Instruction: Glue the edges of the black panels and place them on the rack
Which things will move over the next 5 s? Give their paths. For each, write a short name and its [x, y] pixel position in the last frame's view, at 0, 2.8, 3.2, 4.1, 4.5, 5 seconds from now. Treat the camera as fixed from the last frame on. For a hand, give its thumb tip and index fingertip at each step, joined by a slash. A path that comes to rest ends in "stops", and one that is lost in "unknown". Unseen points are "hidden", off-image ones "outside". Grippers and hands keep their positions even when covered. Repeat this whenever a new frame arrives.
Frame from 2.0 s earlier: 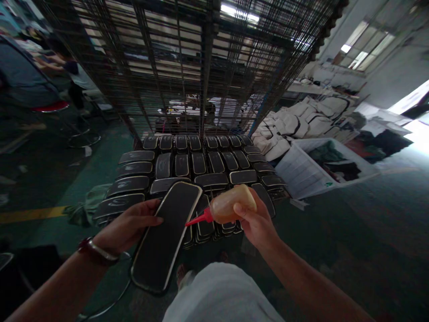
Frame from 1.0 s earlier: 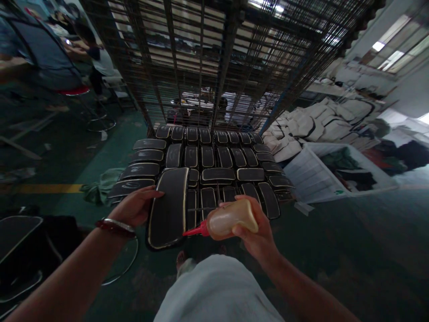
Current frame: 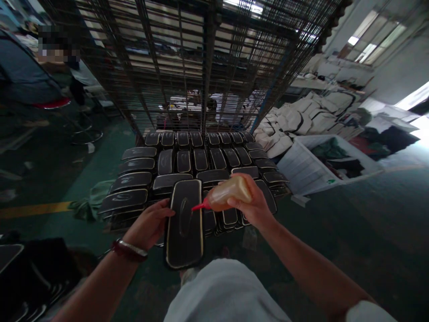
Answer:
glue squeeze bottle with red nozzle: [225, 194] [226, 201] [210, 206] [201, 195] [219, 172] [240, 176]
black panel with white edging: [185, 223] [232, 210] stops
black panel with white edging: hidden outside outside outside [137, 266] [164, 260]
left hand: [179, 215]/[182, 201] outside outside outside [128, 241]/[140, 232] [161, 236]/[166, 227]
right hand: [224, 202]/[230, 181] [229, 205]/[226, 195] [211, 211]/[210, 201] [201, 191]/[205, 187] [225, 167]/[222, 165] [245, 175]/[240, 160]

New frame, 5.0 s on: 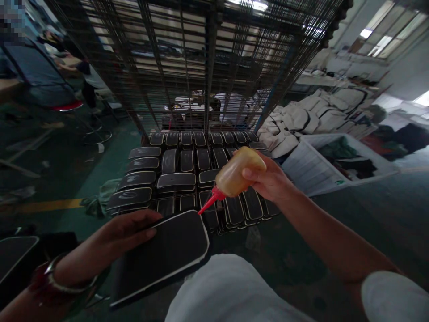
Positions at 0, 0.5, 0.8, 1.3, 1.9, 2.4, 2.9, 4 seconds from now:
glue squeeze bottle with red nozzle: [237, 174] [228, 177] [228, 170] [226, 171] [227, 177] [230, 171] [224, 176] [209, 213]
black panel with white edging: [163, 255] [162, 247] [157, 252] [155, 252] [156, 241] [159, 226] [159, 228] [151, 224]
left hand: [160, 231]/[166, 223] [164, 227]/[170, 220] [157, 231]/[164, 222] [156, 232]/[161, 219] [153, 222]/[154, 210] [154, 213]/[151, 204] [155, 215]/[151, 204] [145, 209]/[139, 204]
right hand: [242, 172]/[238, 158] [230, 186]/[226, 157] [233, 172]/[231, 151] [229, 173]/[228, 154] [231, 177]/[229, 162] [233, 167]/[235, 163] [227, 171]/[230, 169] [212, 216]/[214, 195]

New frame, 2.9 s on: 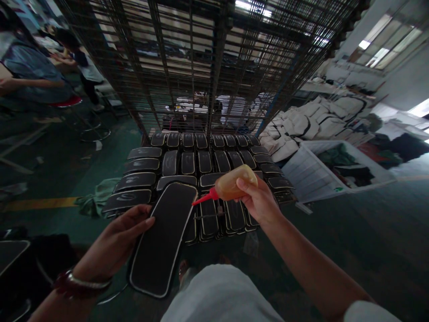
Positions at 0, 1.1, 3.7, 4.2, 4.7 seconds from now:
glue squeeze bottle with red nozzle: [233, 184] [217, 224] [181, 244] [195, 259] [212, 229]
black panel with white edging: [164, 238] [154, 233] [168, 213] [152, 265] [154, 244]
left hand: [161, 225]/[155, 211] [149, 216]/[142, 211] [172, 240]/[170, 224] [131, 232]/[139, 233] [145, 247]/[154, 208]
right hand: [237, 180]/[238, 177] [221, 228]/[222, 204] [192, 233]/[183, 223] [197, 247]/[187, 237] unknown

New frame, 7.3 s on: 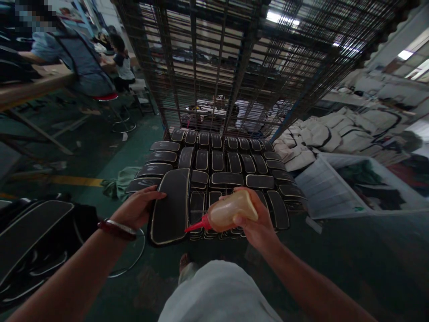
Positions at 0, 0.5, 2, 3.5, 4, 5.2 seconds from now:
glue squeeze bottle with red nozzle: [229, 212] [224, 185] [322, 219] [271, 203] [221, 201] [225, 180]
black panel with white edging: [170, 206] [183, 207] hidden [217, 210] stops
black panel with white edging: [32, 233] [32, 233] [32, 233] [32, 233] outside hidden
left hand: [169, 199]/[169, 188] [176, 204]/[176, 193] unknown
right hand: [235, 218]/[236, 192] [229, 182]/[230, 178] [333, 219]/[329, 213] [275, 207]/[271, 200] [221, 204]/[223, 196] [229, 174]/[232, 171]

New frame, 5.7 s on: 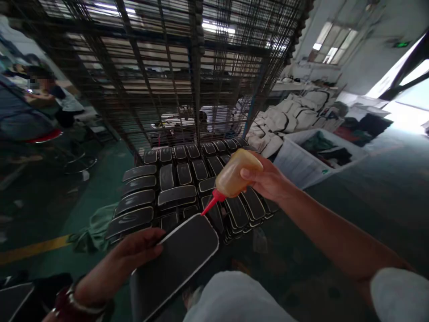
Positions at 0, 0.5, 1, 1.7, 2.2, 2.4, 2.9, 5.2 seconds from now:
glue squeeze bottle with red nozzle: [235, 175] [238, 180] [238, 184] [236, 178] [225, 190] [221, 199] [216, 221] [189, 232]
black panel with white edging: [174, 267] [181, 271] [176, 269] [174, 239] [169, 238] [167, 239] [163, 238] [179, 211]
left hand: [167, 246]/[171, 245] [173, 249]/[179, 246] [169, 247]/[172, 243] [167, 237]/[164, 225] [167, 232]/[163, 221] [168, 229]/[162, 221] [160, 226]/[156, 221] [184, 225]/[187, 211]
right hand: [241, 173]/[235, 160] [243, 177]/[238, 167] [240, 181]/[237, 174] [239, 170]/[240, 174] [228, 185]/[230, 183] [223, 194]/[225, 189] [219, 220]/[220, 205] [203, 220]/[192, 220]

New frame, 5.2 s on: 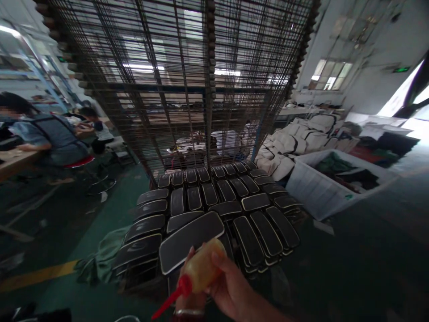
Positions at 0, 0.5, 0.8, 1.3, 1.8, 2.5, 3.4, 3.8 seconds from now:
glue squeeze bottle with red nozzle: [202, 267] [215, 267] [212, 263] [245, 204] [241, 212] [240, 219] [230, 250] [229, 262]
black panel with white edging: [191, 241] [186, 272] [184, 266] [179, 277] [178, 280] [181, 277] [179, 273] [175, 267]
left hand: [196, 257]/[199, 241] [161, 252]/[171, 259] [186, 259]/[189, 250] [173, 277]/[182, 262] [172, 278]/[180, 265] [177, 272]/[182, 257] [180, 262]/[182, 248] [174, 256]/[173, 248]
right hand: [215, 255]/[204, 254] [220, 249]/[210, 252] [216, 251]/[207, 249] [250, 200]/[249, 193] [244, 208]/[244, 198] [243, 214]/[245, 210] [233, 250]/[236, 230] [231, 265]/[234, 237]

